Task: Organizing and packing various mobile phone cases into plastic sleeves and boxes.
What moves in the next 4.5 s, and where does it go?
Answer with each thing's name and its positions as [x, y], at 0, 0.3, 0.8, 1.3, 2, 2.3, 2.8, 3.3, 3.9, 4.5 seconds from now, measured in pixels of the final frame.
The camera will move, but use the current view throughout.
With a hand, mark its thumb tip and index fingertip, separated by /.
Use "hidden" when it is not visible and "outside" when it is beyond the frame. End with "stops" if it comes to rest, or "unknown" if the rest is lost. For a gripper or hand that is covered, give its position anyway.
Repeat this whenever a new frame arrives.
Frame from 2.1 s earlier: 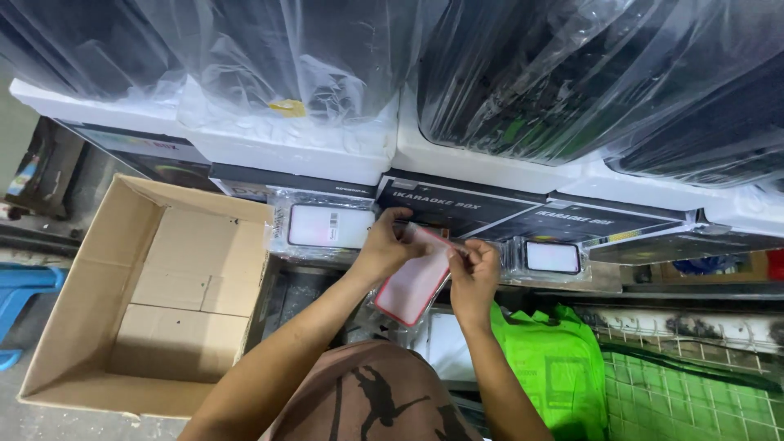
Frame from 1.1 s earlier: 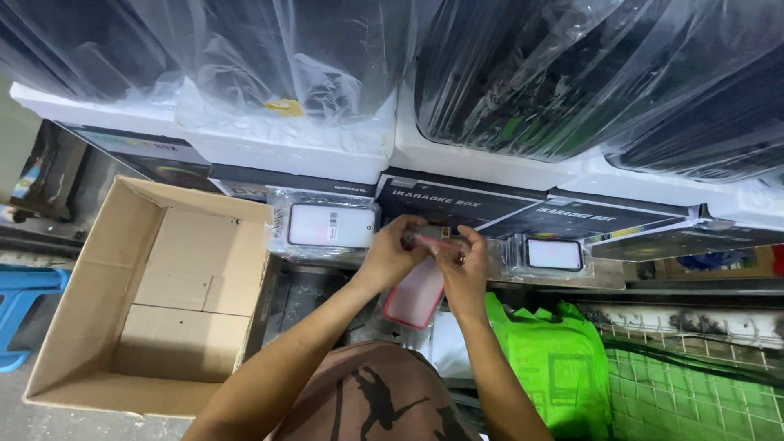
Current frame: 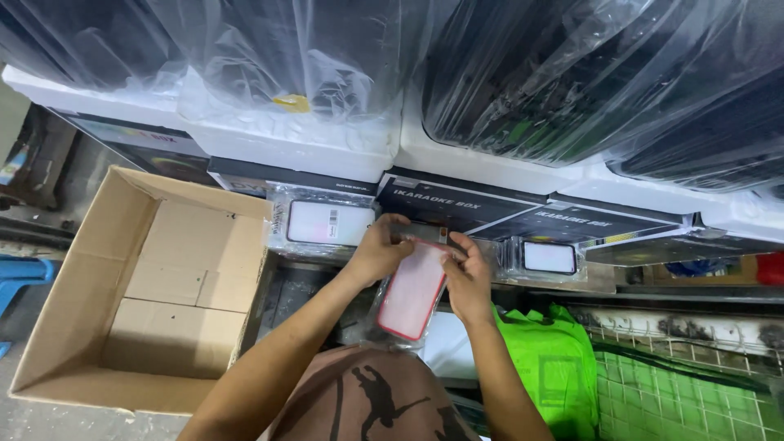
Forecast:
red-edged phone case in clear sleeve: [414, 290] [416, 287] [417, 293] [465, 280] [449, 264] [454, 262] [456, 261] [425, 250] [425, 240] [406, 240]
left hand: [412, 245]/[405, 222] [425, 253]/[413, 225] [419, 252]/[412, 222] [416, 286]/[402, 269] [396, 307]/[387, 305] [334, 261]/[341, 268] [367, 283]/[372, 283] [406, 291]/[406, 283] [416, 268]/[416, 257] [367, 310]/[369, 305]
right hand: [443, 257]/[452, 235] [444, 259]/[451, 238] [446, 266]/[445, 249] [499, 287]/[503, 278] [478, 280]/[485, 274] [479, 282]/[482, 275] [478, 281]/[482, 276] [447, 267]/[455, 263] [446, 256]/[453, 256] [524, 284]/[525, 286]

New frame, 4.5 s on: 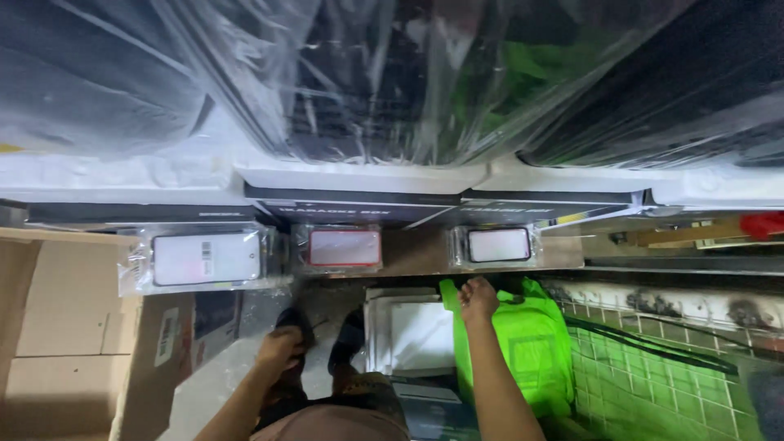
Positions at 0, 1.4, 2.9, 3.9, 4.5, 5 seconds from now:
black-edged phone case: [499, 245] [483, 249] [322, 288] [355, 296] [382, 279] [400, 265]
clear plastic sleeve with barcode: hidden [479, 252] [310, 286] [296, 296] [319, 288] [311, 274]
left hand: [299, 334]/[303, 327] [467, 249]/[464, 248] [271, 351]/[283, 294] [243, 353]/[243, 323] [258, 390]/[250, 387] [277, 375]/[298, 347]
right hand: [476, 279]/[476, 281] [499, 256]/[494, 258] [350, 293]/[350, 293] [358, 320]/[371, 286] [390, 298]/[395, 280] [408, 287]/[410, 272]

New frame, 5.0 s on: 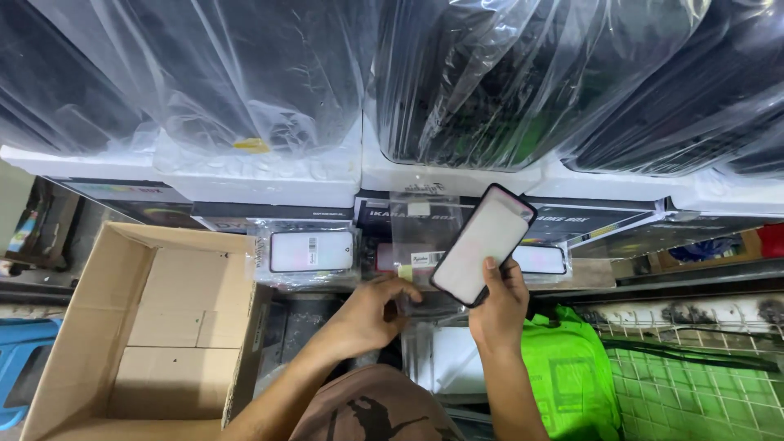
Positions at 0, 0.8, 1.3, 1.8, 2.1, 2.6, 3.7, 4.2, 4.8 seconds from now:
black-edged phone case: [484, 245] [465, 334] [484, 357] [482, 348] [479, 336] [470, 325] [446, 341] [429, 318] [423, 279]
clear plastic sleeve with barcode: [425, 245] [433, 233] [445, 241] [437, 258] [421, 253] [418, 258] [404, 266] [408, 271] [417, 268]
left hand: [399, 322]/[417, 299] [417, 276]/[427, 250] [439, 286]/[452, 265] [440, 288]/[453, 266] [433, 305]/[458, 269] [437, 316]/[451, 282] [364, 264]/[405, 235] [397, 259]/[436, 264] [385, 252]/[439, 256]
right hand: [492, 261]/[490, 252] [481, 329]/[476, 297] [496, 346]/[491, 318] [494, 339]/[488, 316] [494, 332]/[491, 310] [482, 326]/[485, 301] [463, 333]/[459, 310] [441, 318]/[454, 290] [434, 334]/[461, 302]

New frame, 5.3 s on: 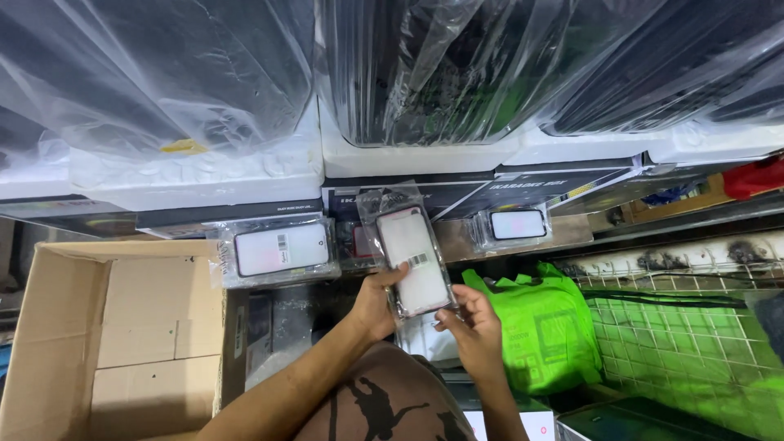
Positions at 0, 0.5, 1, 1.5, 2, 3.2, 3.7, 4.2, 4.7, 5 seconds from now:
black-edged phone case: [414, 261] [412, 262] [415, 262] [419, 254] [419, 251] [406, 265] [424, 290] [401, 255] [373, 230] [374, 230]
clear plastic sleeve with barcode: [410, 254] [405, 259] [408, 256] [415, 248] [416, 244] [401, 259] [418, 288] [398, 254] [370, 231] [370, 230]
left hand: [402, 260]/[422, 262] [412, 275]/[416, 262] [424, 289]/[420, 271] [422, 307]/[401, 256] [415, 298]/[405, 306] [415, 307]/[417, 292] [398, 296]/[398, 294] [360, 276]/[360, 271] [354, 263]/[344, 258] [361, 261]/[340, 253]
right hand: [442, 312]/[451, 288] [497, 294]/[477, 280] [457, 288]/[457, 275] [456, 285]/[457, 281] [456, 282]/[457, 283] [461, 284]/[455, 285] [452, 318]/[451, 309] [428, 266]/[432, 257] [403, 237]/[409, 225] [401, 235]/[409, 227]

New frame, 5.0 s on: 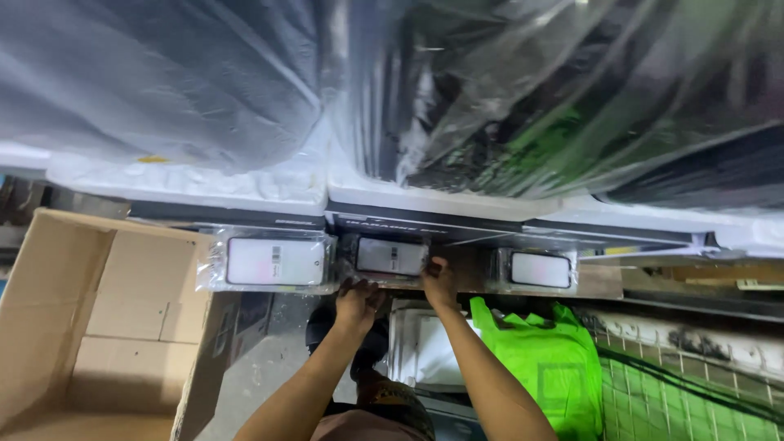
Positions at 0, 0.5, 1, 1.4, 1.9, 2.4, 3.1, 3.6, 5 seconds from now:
dark purple-edged phone case: [540, 269] [540, 269] [540, 269] [540, 269] [550, 290] [541, 309] [457, 289] [393, 268] [456, 265]
clear plastic sleeve with barcode: hidden hidden hidden hidden [558, 293] [548, 313] [454, 309] [367, 300] [371, 294]
left hand: [371, 288]/[351, 273] [429, 311]/[430, 303] [505, 290]/[508, 290] [517, 289]/[513, 289] [523, 313]/[522, 310] [516, 299]/[523, 306] [443, 314]/[451, 299] [350, 318]/[360, 277] [315, 356]/[326, 339]
right hand: [421, 265]/[431, 258] [464, 296]/[464, 289] [551, 312]/[548, 307] [553, 304]/[550, 306] [563, 298]/[561, 306] [557, 322]/[560, 320] [483, 316]/[499, 303] [401, 291]/[404, 290] [471, 290]/[467, 279]

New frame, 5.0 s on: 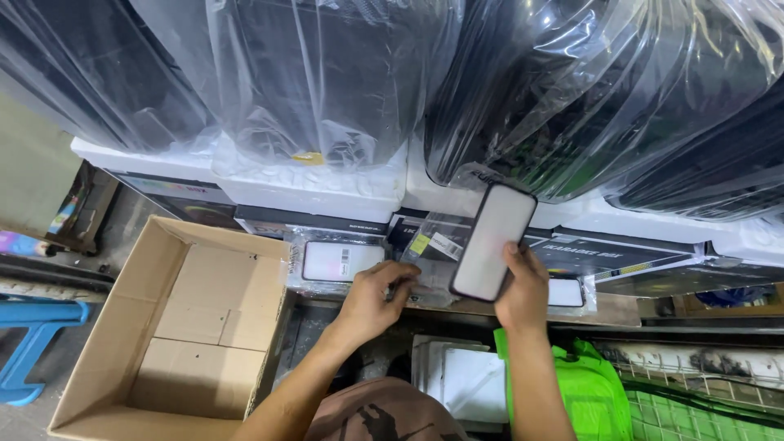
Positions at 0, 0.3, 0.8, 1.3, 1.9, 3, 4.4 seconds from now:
dark purple-edged phone case: [494, 243] [474, 293] [463, 335] [463, 325] [445, 333] [426, 290] [436, 266]
clear plastic sleeve with barcode: [448, 239] [454, 231] [465, 242] [453, 242] [422, 263] [423, 272] [433, 262]
left hand: [406, 285]/[416, 271] [416, 278]/[422, 269] [432, 281]/[438, 269] [417, 298]/[440, 266] [408, 283]/[407, 267] [399, 251]/[457, 274] [424, 310]/[421, 235]
right hand: [513, 246]/[509, 241] [488, 281]/[487, 272] [469, 320]/[465, 295] [473, 312]/[470, 288] [459, 318]/[452, 304] [437, 346]/[457, 328] [456, 316]/[459, 310]

